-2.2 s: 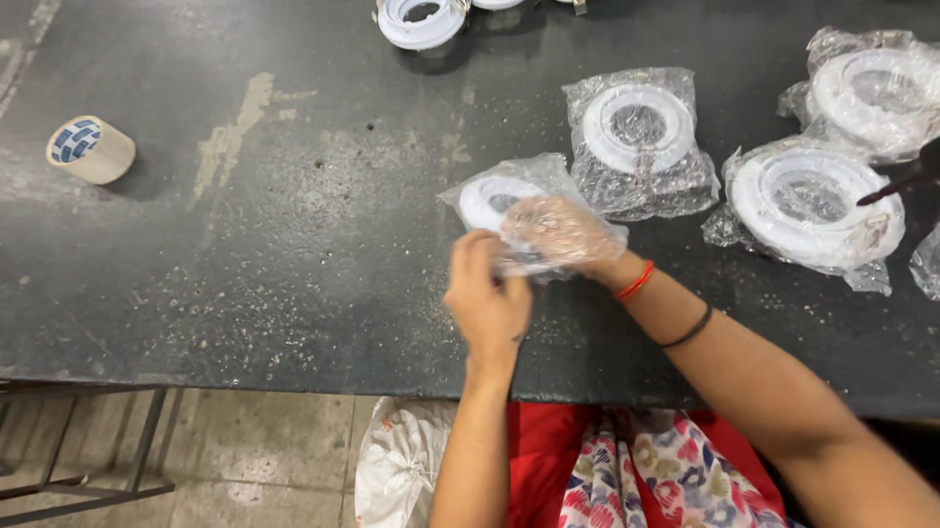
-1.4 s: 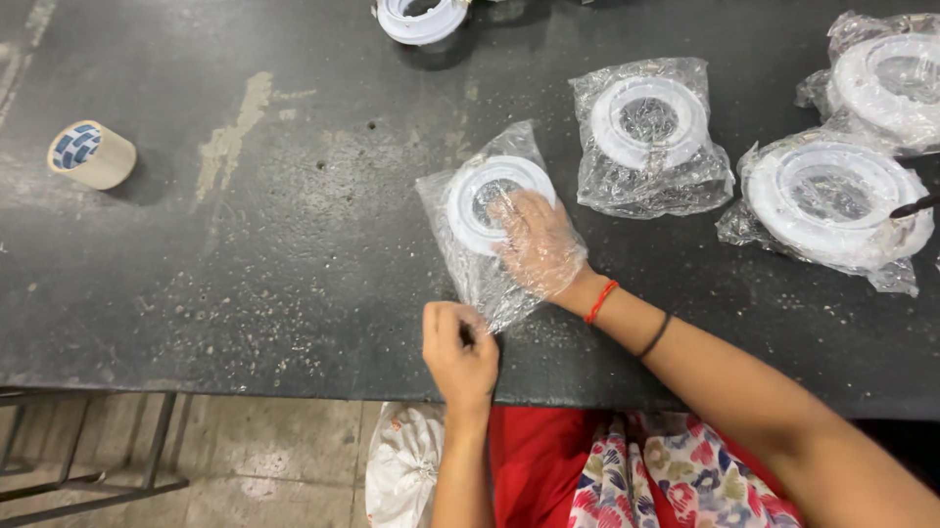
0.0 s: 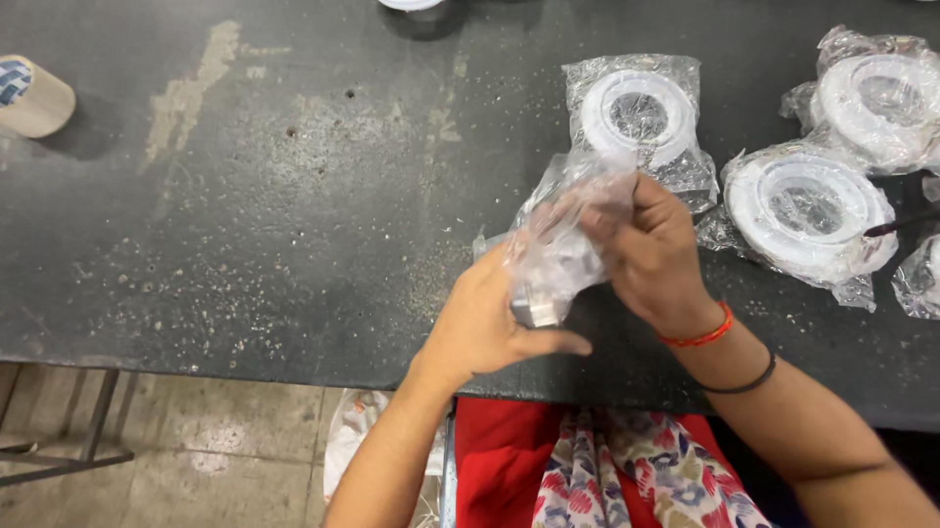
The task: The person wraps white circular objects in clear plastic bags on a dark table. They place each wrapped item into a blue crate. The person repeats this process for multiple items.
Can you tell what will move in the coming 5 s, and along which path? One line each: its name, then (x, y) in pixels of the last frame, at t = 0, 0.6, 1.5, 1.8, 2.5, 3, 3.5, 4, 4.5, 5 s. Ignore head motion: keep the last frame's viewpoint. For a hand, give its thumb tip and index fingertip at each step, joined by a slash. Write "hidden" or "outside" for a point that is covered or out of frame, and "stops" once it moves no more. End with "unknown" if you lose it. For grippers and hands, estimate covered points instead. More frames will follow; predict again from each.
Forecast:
white ring fixture in clear bag: (551, 264) (550, 276) (568, 263) (570, 263) (562, 295) (573, 297) (594, 330) (737, 342) (691, 238) (706, 167)
white ring fixture in clear bag: (637, 119) (637, 119) (637, 119) (637, 119) (637, 119) (637, 119) (637, 119) (637, 119) (533, 186) (499, 191)
left hand: (584, 346)/(551, 214) (569, 280)/(566, 236) (572, 291)/(601, 243) (614, 289)/(614, 269) (537, 271)/(531, 260) (585, 285)/(577, 264) (590, 352)/(597, 332) (624, 218)/(586, 152) (462, 258)/(471, 254) (478, 272)/(457, 243)
right hand: (593, 213)/(586, 197) (647, 288)/(636, 258) (593, 275)/(610, 239) (597, 245)/(605, 216) (585, 282)/(598, 234) (610, 266)/(602, 243) (640, 378)/(644, 349) (769, 446)/(787, 441) (782, 193)/(782, 175) unknown

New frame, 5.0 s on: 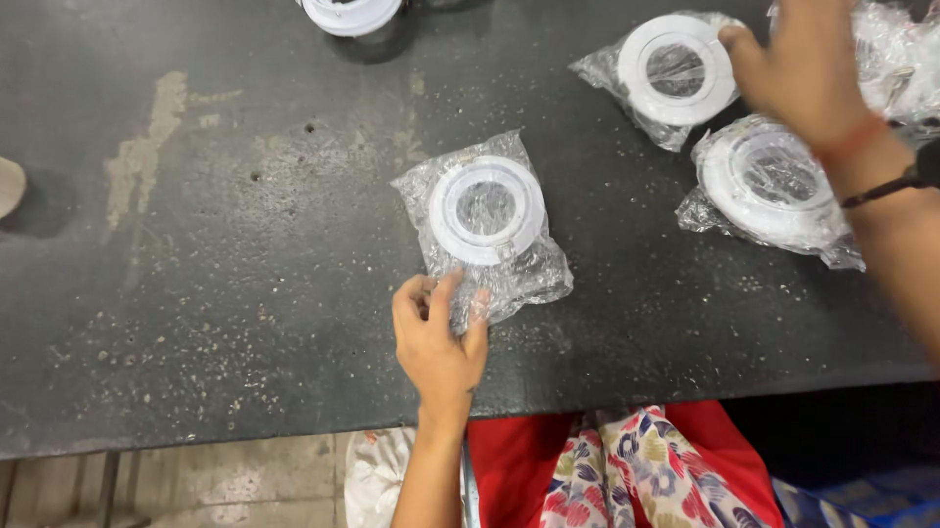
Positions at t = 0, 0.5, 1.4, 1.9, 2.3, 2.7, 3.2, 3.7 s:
white ring fixture in clear bag: (684, 155) (689, 76) stops
white ring fixture in clear bag: (486, 210) (482, 214) (458, 218) (488, 229) (495, 241) (543, 257) (558, 303) (570, 289)
left hand: (479, 298)/(455, 275) (460, 317)/(457, 313) (457, 331)/(455, 337) (454, 373)/(475, 345) (519, 312)/(520, 259) (559, 283)/(543, 213) (565, 295)/(569, 252) (588, 305)/(586, 283)

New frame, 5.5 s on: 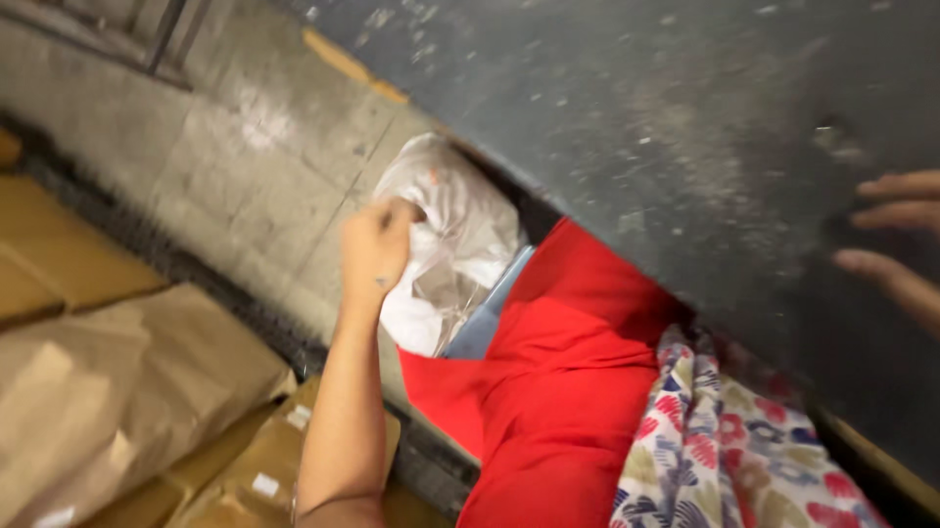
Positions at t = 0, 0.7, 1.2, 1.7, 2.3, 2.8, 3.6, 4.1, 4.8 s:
clear plastic bag: hidden hidden hidden (735, 171) (809, 107) outside (867, 91) (744, 75) outside
left hand: (410, 217)/(414, 221) (431, 239)/(428, 234) (419, 301)/(428, 278) (700, 201)/(716, 105) (665, 82)/outside (736, 108)/(748, 75) (833, 300)/(869, 305) (732, 77)/outside outside

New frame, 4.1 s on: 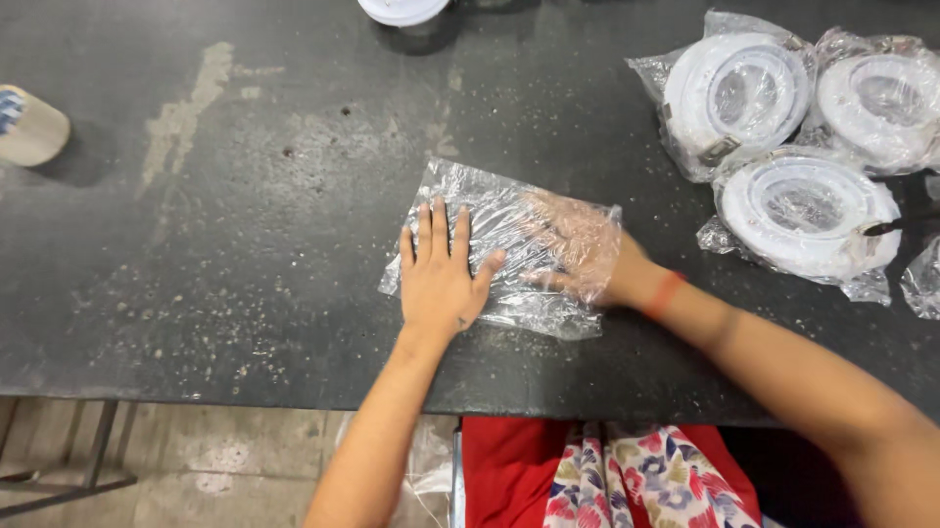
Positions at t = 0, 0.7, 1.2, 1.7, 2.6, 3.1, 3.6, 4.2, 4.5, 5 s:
clear plastic bag: (502, 249) (360, 194) (352, 221) (351, 206) (414, 242) (474, 244) (519, 316) (518, 316) (521, 320) (563, 271)
white ring fixture with clips: (402, 6) (402, 6) (413, 52) (463, 93) (532, 291) (473, 240) (514, 299) (514, 285) (516, 287) (545, 292)
left hand: (498, 253)/(457, 208) (457, 208)/(444, 171) (438, 222)/(432, 203) (428, 225)/(423, 190) (498, 235)/(508, 213) (529, 341)/(521, 300) (474, 397)/(493, 369) (478, 449)/(493, 428) (491, 390)/(480, 325) (587, 350)/(564, 246)
right hand: (525, 276)/(515, 212) (454, 80)/(452, 61) (413, 108)/(419, 78) (438, 143)/(471, 117) (568, 359)/(534, 321) (498, 315)/(469, 272) (526, 411)/(509, 355) (616, 451)/(610, 403) (600, 361)/(589, 320) (593, 283)/(584, 264)

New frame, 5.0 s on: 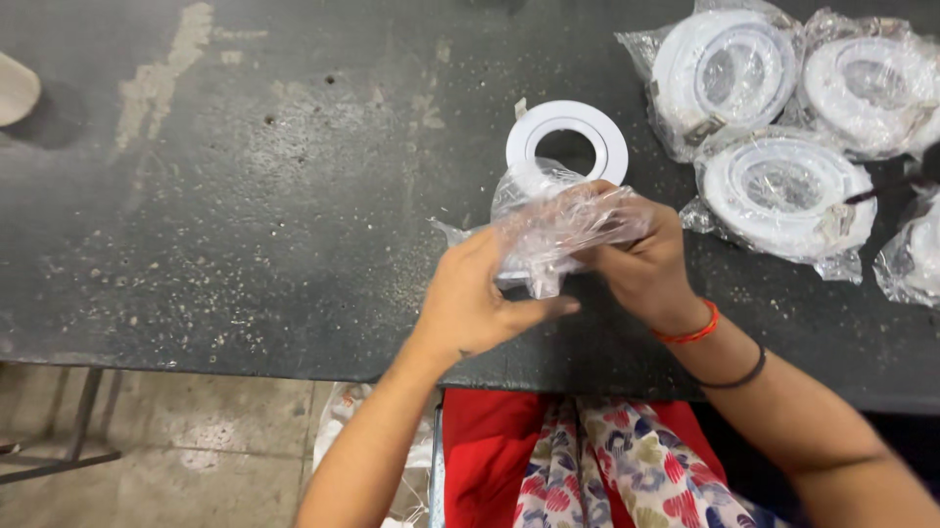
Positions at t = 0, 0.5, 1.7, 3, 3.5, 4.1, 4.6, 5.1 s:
clear plastic bag: (551, 235) (529, 265) (538, 247) hidden hidden hidden hidden (743, 351)
white ring fixture with clips: (532, 257) (524, 259) (545, 253) hidden hidden hidden hidden (772, 345)
clear plastic bag: hidden hidden hidden hidden hidden hidden (497, 352) (493, 297)
left hand: (572, 314)/(553, 207) (530, 247)/(540, 210) (444, 285)/(431, 254) (418, 476)/(417, 476) (397, 474)/(394, 474) (419, 524)/(415, 512) (446, 415)/(447, 385) (464, 354)/(431, 321)
right hand: (582, 249)/(573, 229) (580, 259)/(587, 245) (583, 313)/(615, 301) unknown

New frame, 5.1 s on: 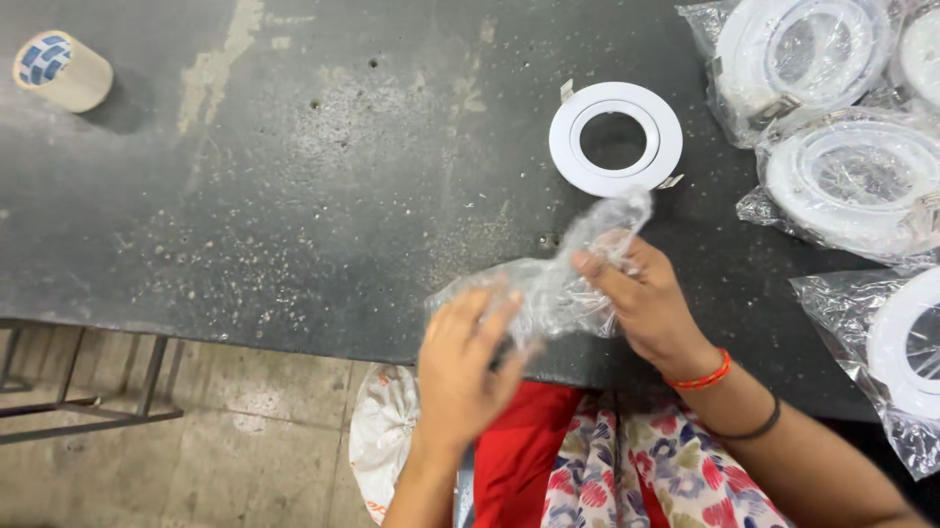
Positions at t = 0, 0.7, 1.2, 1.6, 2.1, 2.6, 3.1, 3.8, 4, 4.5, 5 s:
white ring fixture with clips: (615, 139) (615, 139) (615, 139) (615, 139) (615, 139) (615, 139) (630, 134) (701, 270) (668, 283) (643, 286) (623, 230)
clear plastic bag: (546, 286) (451, 225) (482, 221) (515, 214) (463, 213) (490, 225) (478, 207) (532, 206) (544, 212) (532, 199) (570, 151)
left hand: (513, 345)/(482, 309) (435, 303)/(368, 274) (477, 275)/(478, 255) (517, 295)/(518, 252) (526, 319)/(505, 272) (445, 223)/(413, 186) (572, 261)/(555, 209) (557, 233)/(560, 201) (577, 225)/(584, 207) (621, 274)/(630, 225) (589, 249)/(608, 204)
right hand: (588, 253)/(588, 255) (484, 295)/(471, 277) (535, 274)/(523, 267) (540, 301)/(524, 274) (420, 236)/(405, 170) (559, 305)/(569, 237) (639, 168)/(642, 145) (783, 275)/(735, 258) (736, 294)/(695, 270) (687, 295)/(658, 277) (672, 249)/(629, 229)

